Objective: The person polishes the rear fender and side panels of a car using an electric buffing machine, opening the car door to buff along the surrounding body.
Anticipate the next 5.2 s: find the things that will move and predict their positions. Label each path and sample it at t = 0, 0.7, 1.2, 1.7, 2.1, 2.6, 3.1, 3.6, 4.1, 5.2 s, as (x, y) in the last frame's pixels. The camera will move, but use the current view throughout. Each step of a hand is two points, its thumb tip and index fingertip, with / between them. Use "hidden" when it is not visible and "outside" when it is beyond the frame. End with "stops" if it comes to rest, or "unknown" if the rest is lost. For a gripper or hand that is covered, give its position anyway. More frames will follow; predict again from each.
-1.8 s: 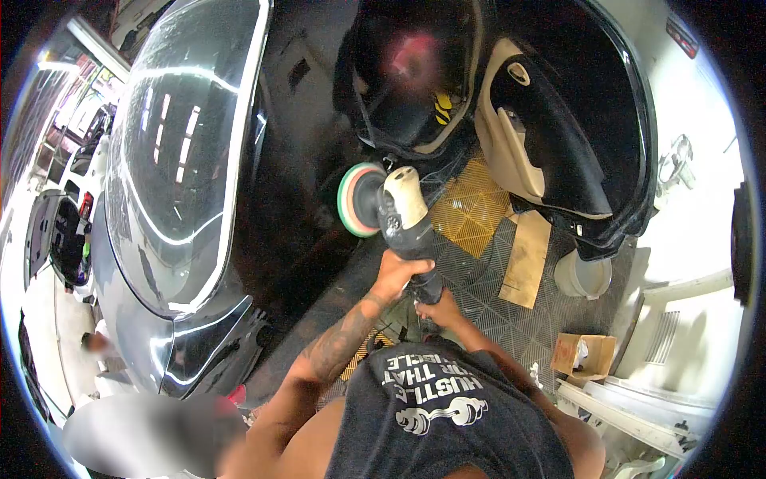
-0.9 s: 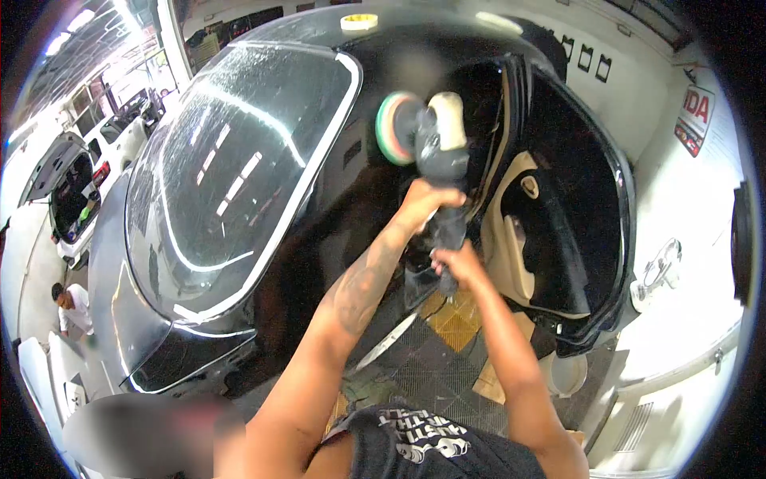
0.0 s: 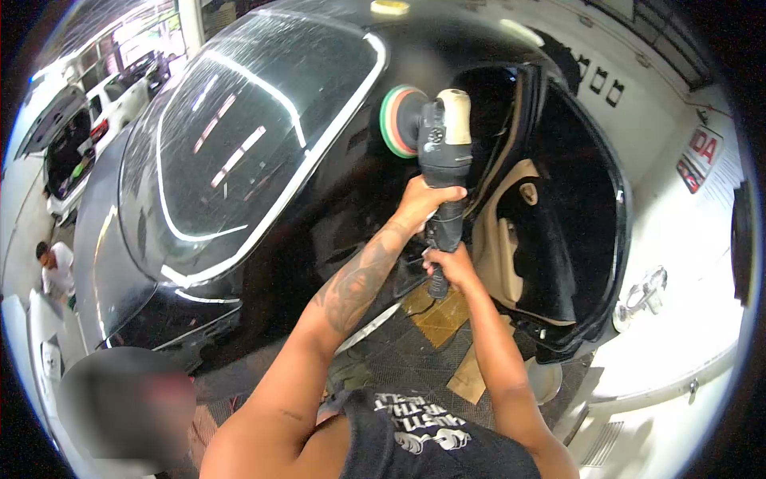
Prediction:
electric buffing machine with green pad: (440, 150) (315, 272) (379, 231) (354, 277) (379, 281) (288, 354) (405, 304) (325, 352) (245, 390) (207, 383)
left hand: (462, 194)/(457, 188) (370, 311)/(362, 286) (411, 288)/(408, 260) (390, 324)/(381, 296) (392, 335)/(392, 319) (323, 397)/(317, 373) (406, 348)/(406, 330) (318, 402)/(324, 375) (266, 429)/(263, 404) (222, 435)/(227, 412)
right hand: (426, 254)/(427, 255) (374, 339)/(382, 325) (379, 330)/(384, 323) (373, 361)/(379, 350) (363, 372)/(366, 368) (323, 417)/(335, 396) (364, 381)/(365, 377) (309, 417)/(319, 398) (283, 436)/(284, 418) (238, 439)/(247, 426)

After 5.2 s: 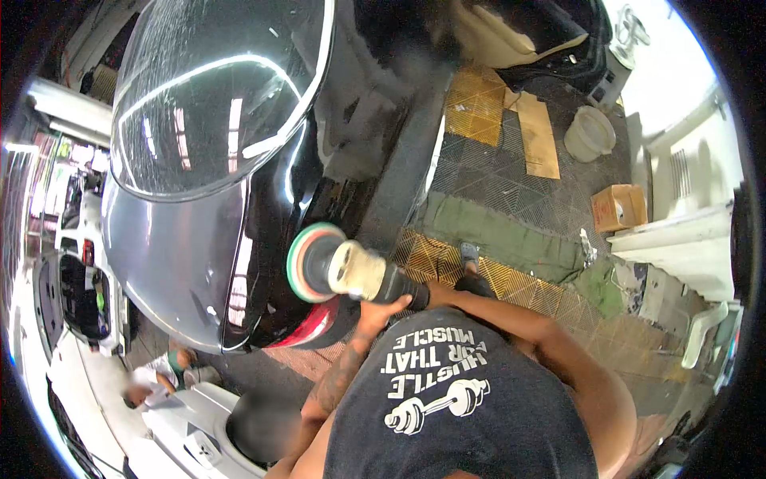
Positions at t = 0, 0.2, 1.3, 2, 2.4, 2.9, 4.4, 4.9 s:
electric buffing machine with green pad: (353, 271) (349, 279) (369, 207) (406, 191) (448, 106) (396, 224) (448, 94) (434, 55)
left hand: (410, 299)/(396, 270) (412, 300)/(395, 274) (424, 242)/(407, 213) (456, 222)/(441, 198) (473, 138)/(468, 137) (432, 267)/(416, 235) (483, 111)/(473, 103) (480, 70)/(468, 61)
right hand: (418, 311)/(414, 293) (424, 307)/(422, 297) (425, 275)/(428, 258) (450, 270)/(446, 249) (463, 202)/(460, 199) (421, 299)/(419, 278) (463, 173)/(459, 169) (474, 138)/(472, 135)

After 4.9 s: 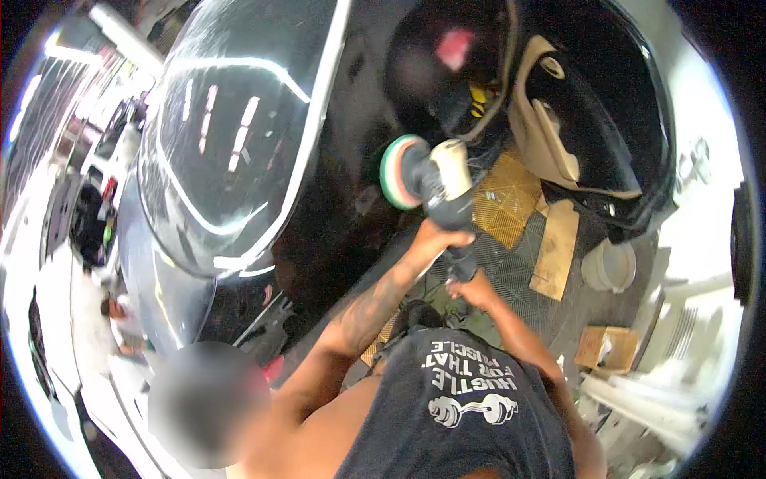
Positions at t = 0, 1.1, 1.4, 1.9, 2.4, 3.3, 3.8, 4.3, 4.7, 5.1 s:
electric buffing machine with green pad: (440, 187) (308, 371) (324, 357) (412, 269) (467, 220) (340, 353) (315, 377) (288, 400) (283, 399) (296, 398)
left hand: (471, 239)/(469, 214) (344, 395)/(336, 367) (359, 385)/(352, 368) (444, 308)/(435, 283) (478, 261)/(468, 249) (350, 398)/(340, 363) (322, 420)/(319, 390) (297, 436)/(301, 412) (290, 438)/(289, 417) (294, 438)/(296, 417)
right hand: (448, 287)/(450, 281) (373, 381)/(377, 372) (382, 377)/(382, 366) (430, 337)/(424, 311) (454, 308)/(452, 296) (368, 396)/(362, 382) (352, 407)/(351, 393) (337, 423)/(342, 416) (328, 425)/(334, 414) (327, 431)/(335, 420)

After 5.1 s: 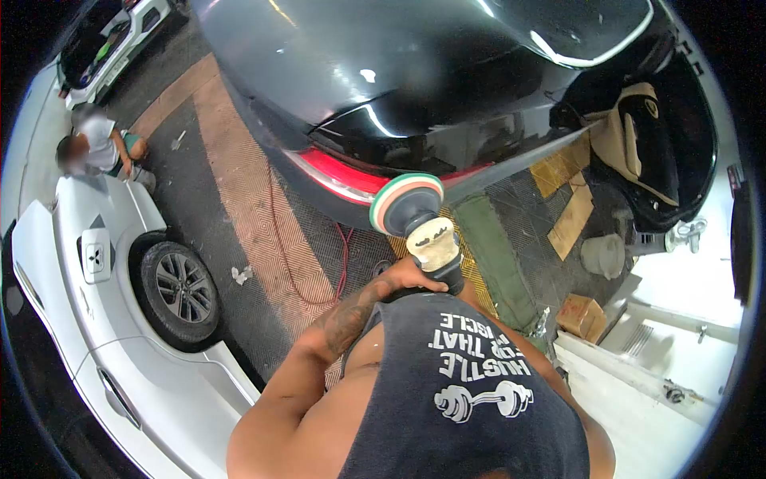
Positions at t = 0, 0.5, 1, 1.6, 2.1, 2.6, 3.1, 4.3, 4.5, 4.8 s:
electric buffing machine with green pad: (427, 238) (362, 232) (348, 230) (454, 231) (447, 231) (378, 239) (352, 234) (402, 236) (439, 231) (491, 211)
left hand: (444, 290)/(453, 258) (399, 284)/(409, 233) (385, 278)/(396, 224) (476, 278)/(475, 242) (462, 286)/(467, 246) (410, 296)/(424, 247) (400, 284)/(406, 232) (430, 294)/(430, 256) (462, 287)/(464, 247) (496, 267)/(498, 242)
right hand: (437, 294)/(441, 283) (438, 286)/(440, 265) (437, 282)/(441, 258) (448, 292)/(449, 275) (437, 298)/(439, 275) (436, 295)/(442, 279) (430, 283)/(431, 264) (426, 290)/(428, 270) (437, 295)/(438, 266) (457, 291)/(456, 273)

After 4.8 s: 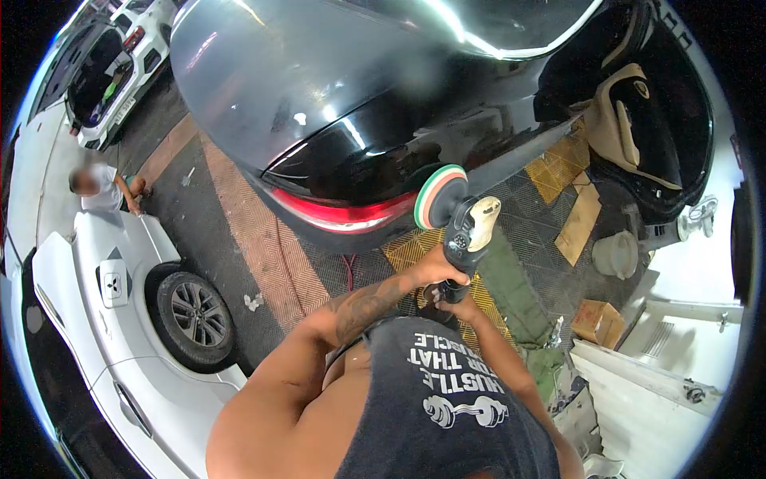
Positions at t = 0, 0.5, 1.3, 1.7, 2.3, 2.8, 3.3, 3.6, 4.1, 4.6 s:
electric buffing machine with green pad: (462, 225) (386, 253) (336, 253) (342, 260) (376, 262) (474, 222) (400, 251) (455, 227) (373, 257) (423, 244)
left hand: (466, 282)/(470, 256) (403, 312)/(406, 274) (365, 312)/(374, 264) (368, 312)/(381, 267) (415, 309)/(416, 269) (478, 277)/(479, 254) (414, 310)/(417, 270) (456, 292)/(462, 272) (383, 317)/(392, 287) (418, 310)/(434, 275)
right hand: (437, 308)/(436, 290) (408, 310)/(408, 292) (411, 309)/(417, 290) (421, 316)/(428, 292) (422, 315)/(423, 295) (436, 307)/(435, 288) (388, 321)/(400, 302) (414, 307)/(421, 300) (365, 327)/(375, 310) (393, 317)/(407, 303)

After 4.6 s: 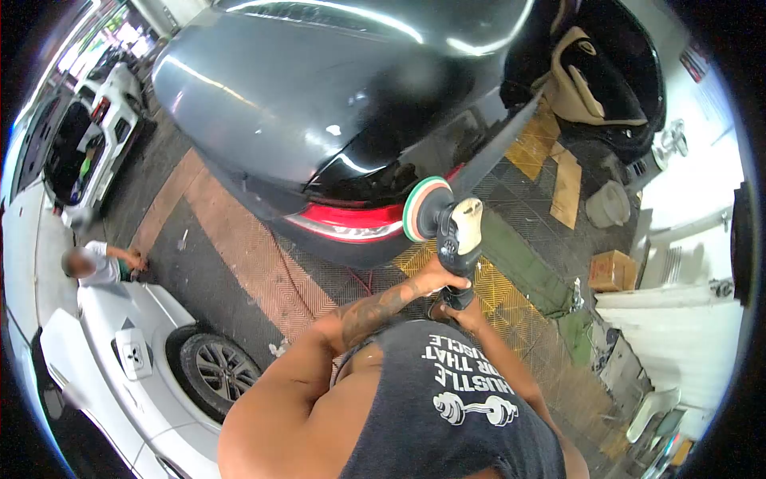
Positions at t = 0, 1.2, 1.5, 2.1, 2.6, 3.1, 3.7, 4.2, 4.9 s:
electric buffing machine with green pad: (452, 230) (430, 251) (477, 214) (448, 232) (445, 228) (358, 264) (417, 253) (445, 227) (432, 233)
left hand: (469, 285)/(471, 252) (454, 297)/(453, 269) (496, 261)/(493, 243) (478, 279)/(475, 253) (466, 281)/(466, 244) (390, 313)/(397, 272) (446, 299)/(442, 268) (480, 271)/(477, 246) (475, 272)/(465, 239)
right hand: (442, 307)/(450, 292) (437, 316)/(444, 301) (462, 296)/(465, 288) (452, 311)/(459, 295) (445, 299)/(450, 283) (409, 320)/(412, 309) (429, 321)/(436, 300) (461, 301)/(462, 285) (447, 293)/(449, 278)

